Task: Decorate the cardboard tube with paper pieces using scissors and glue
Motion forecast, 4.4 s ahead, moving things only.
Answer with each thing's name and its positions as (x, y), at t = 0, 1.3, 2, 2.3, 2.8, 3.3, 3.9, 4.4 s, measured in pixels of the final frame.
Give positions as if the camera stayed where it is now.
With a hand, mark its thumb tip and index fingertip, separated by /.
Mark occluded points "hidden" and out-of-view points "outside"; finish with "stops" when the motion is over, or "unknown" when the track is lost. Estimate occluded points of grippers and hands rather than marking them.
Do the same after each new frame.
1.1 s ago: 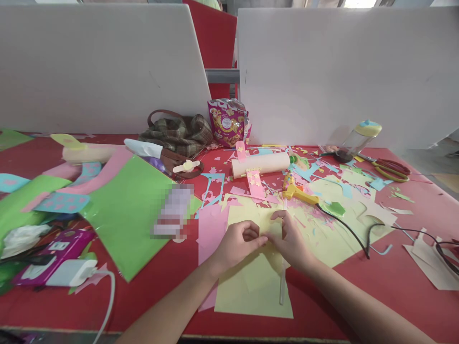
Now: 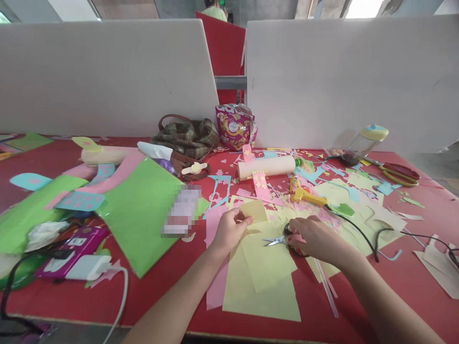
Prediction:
black-handled scissors: (284, 239) (286, 238) (285, 220) (283, 219) (290, 215) (286, 218) (273, 213) (272, 213)
yellow paper square: (253, 211) (245, 202) (260, 213) (262, 215) (269, 213) (266, 214) (250, 207) (246, 207)
left hand: (254, 219)/(252, 217) (249, 212)/(246, 210) (261, 223)/(256, 221) (262, 225)/(256, 225) (254, 219)/(253, 218) (256, 219)/(258, 217) (246, 215)/(245, 215) (241, 216)/(241, 207)
right hand: (296, 236)/(299, 240) (303, 234)/(300, 241) (273, 228)/(287, 219) (273, 227)/(285, 217) (279, 223)/(291, 215) (276, 224)/(288, 216) (276, 221)/(279, 212) (276, 222)/(278, 212)

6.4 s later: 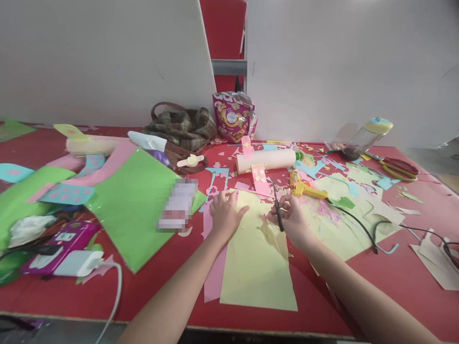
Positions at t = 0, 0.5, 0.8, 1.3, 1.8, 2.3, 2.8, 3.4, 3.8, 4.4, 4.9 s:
black-handled scissors: (278, 208) (276, 211) (276, 213) (279, 215) (276, 216) (274, 218) (274, 220) (279, 215) stops
yellow paper square: (245, 201) (248, 198) (247, 203) (261, 208) (263, 206) (263, 207) (265, 207) (266, 212) (268, 212) (252, 183) (267, 180)
left hand: (245, 206)/(237, 195) (244, 208)/(242, 198) (245, 206)/(245, 205) (261, 212)/(254, 224) (270, 226)/(275, 216) (273, 227)/(274, 219) (273, 224)/(267, 226) (268, 224)/(265, 207) (269, 224)/(267, 232) (258, 196)/(258, 203) (270, 193)/(269, 200)
right hand: (267, 218)/(281, 206) (266, 222)/(280, 210) (267, 222)/(281, 211) (269, 221)/(284, 213) (273, 223)/(282, 216) (274, 226)/(280, 217) (273, 226)/(279, 216) (268, 226)/(285, 213) (269, 224)/(286, 212) (279, 221)/(280, 216) (281, 222)/(277, 220)

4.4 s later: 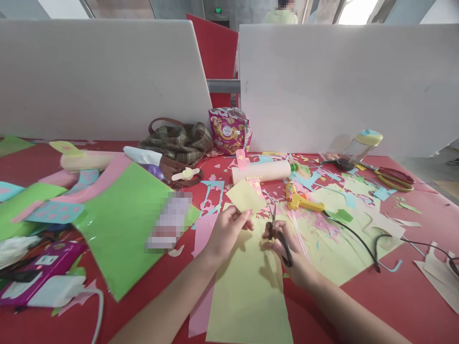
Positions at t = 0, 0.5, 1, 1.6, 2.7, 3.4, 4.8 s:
black-handled scissors: (275, 234) (273, 233) (274, 231) (274, 233) (270, 239) (265, 250) (264, 248)
yellow paper square: (245, 198) (261, 195) (260, 196) (261, 197) (262, 198) (254, 210) (259, 224)
left hand: (251, 212)/(252, 220) (265, 208)/(263, 216) (268, 209)/(267, 218) (267, 211)/(265, 220) (259, 212)/(252, 220) (246, 224)/(230, 224) (245, 221)/(237, 226)
right hand: (274, 239)/(275, 233) (275, 241)/(272, 237) (276, 237)/(275, 237) (273, 238)/(274, 237) (270, 245)/(277, 246) (262, 260)/(270, 253) (262, 260)/(275, 253)

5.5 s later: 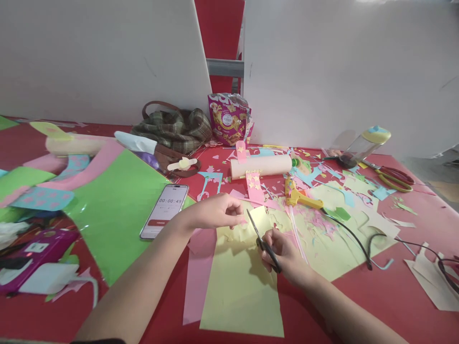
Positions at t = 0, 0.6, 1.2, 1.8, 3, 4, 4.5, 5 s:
black-handled scissors: (263, 243) (284, 227) (285, 225) (285, 226) (291, 225) (293, 224) (287, 225) (291, 224)
left hand: (247, 223)/(235, 224) (266, 231)/(255, 235) (264, 234)/(259, 245) (264, 238)/(261, 248) (270, 231)/(263, 244) (273, 233)/(264, 247) (267, 234)/(259, 245) (275, 230)/(264, 243)
right hand: (259, 250)/(272, 248) (269, 235)/(281, 230) (270, 234)/(284, 229) (270, 233)/(284, 228) (274, 231)/(288, 227) (277, 230)/(292, 225) (271, 233)/(285, 227) (276, 229)/(288, 224)

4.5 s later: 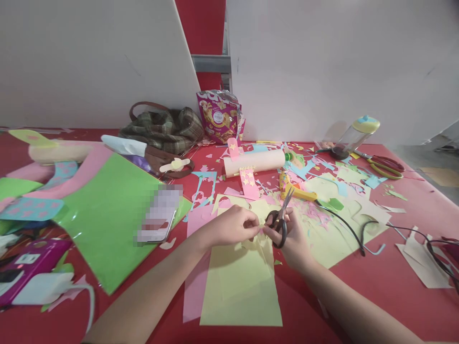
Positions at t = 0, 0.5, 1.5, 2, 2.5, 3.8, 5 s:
black-handled scissors: (280, 219) (284, 218) (284, 218) (269, 228) (264, 235) (268, 234) (264, 236)
tiny yellow paper cutout: (262, 227) (266, 223) (264, 224) (254, 202) (254, 206) stops
left hand: (261, 229)/(254, 240) (268, 225)/(259, 238) (267, 229)/(260, 240) (254, 205)/(249, 218) (251, 210)/(245, 224) (258, 209)/(254, 223) (255, 211)/(249, 226)
right hand: (265, 228)/(279, 220) (270, 224)/(282, 218) (269, 225)/(282, 219) (272, 241)/(270, 229) (273, 248)/(266, 239) (275, 242)/(268, 238) (273, 247)/(266, 241)

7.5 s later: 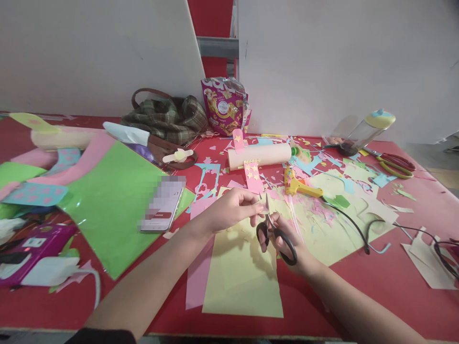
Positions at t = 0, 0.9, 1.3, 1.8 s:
tiny yellow paper cutout: (265, 203) (269, 204) (271, 203) (274, 208)
left hand: (267, 207)/(259, 224) (273, 205)/(269, 227) stops

